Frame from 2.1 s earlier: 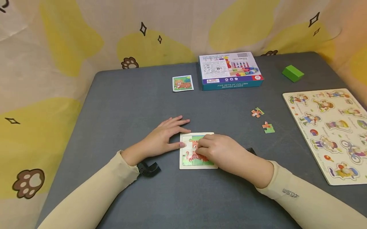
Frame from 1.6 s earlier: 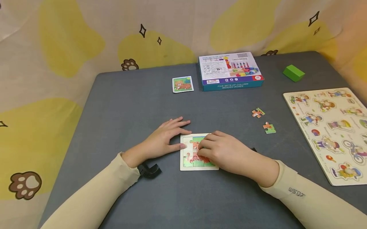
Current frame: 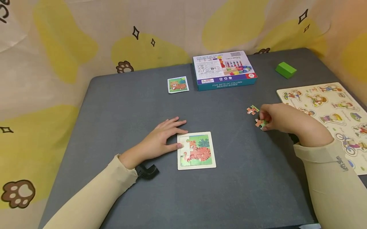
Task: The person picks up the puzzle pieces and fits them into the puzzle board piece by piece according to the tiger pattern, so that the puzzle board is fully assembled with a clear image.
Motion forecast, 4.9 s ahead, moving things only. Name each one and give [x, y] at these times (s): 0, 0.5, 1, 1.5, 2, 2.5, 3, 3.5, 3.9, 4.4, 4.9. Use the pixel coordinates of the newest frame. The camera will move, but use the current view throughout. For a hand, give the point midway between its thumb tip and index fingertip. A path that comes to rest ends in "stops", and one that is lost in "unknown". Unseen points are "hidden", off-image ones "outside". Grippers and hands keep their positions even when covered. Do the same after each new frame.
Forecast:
green corner jigsaw piece: [261, 124] [248, 125] [208, 136] [189, 142] [184, 144] [184, 140] stops
right hand: [261, 125] [246, 127] [204, 140] [186, 145] [179, 146] [177, 145] [177, 142] [184, 139] [187, 143] stops

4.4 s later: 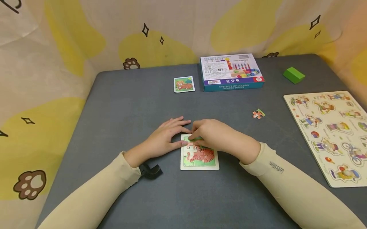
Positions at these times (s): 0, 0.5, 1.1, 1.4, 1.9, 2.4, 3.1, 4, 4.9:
orange and green edge jigsaw piece: [259, 114] [259, 114] [259, 114] [258, 114] [257, 114] [255, 116] [226, 119] [195, 141] [189, 149]
right hand: [190, 143] [191, 142] [193, 141] [215, 122] [255, 115] [254, 117] [224, 125] [192, 142] [186, 150]

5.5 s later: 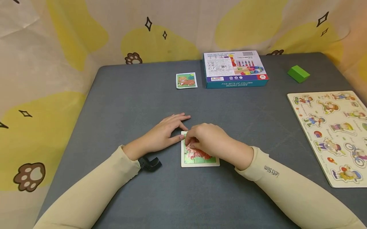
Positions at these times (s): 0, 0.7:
right hand: [186, 148] [197, 148]

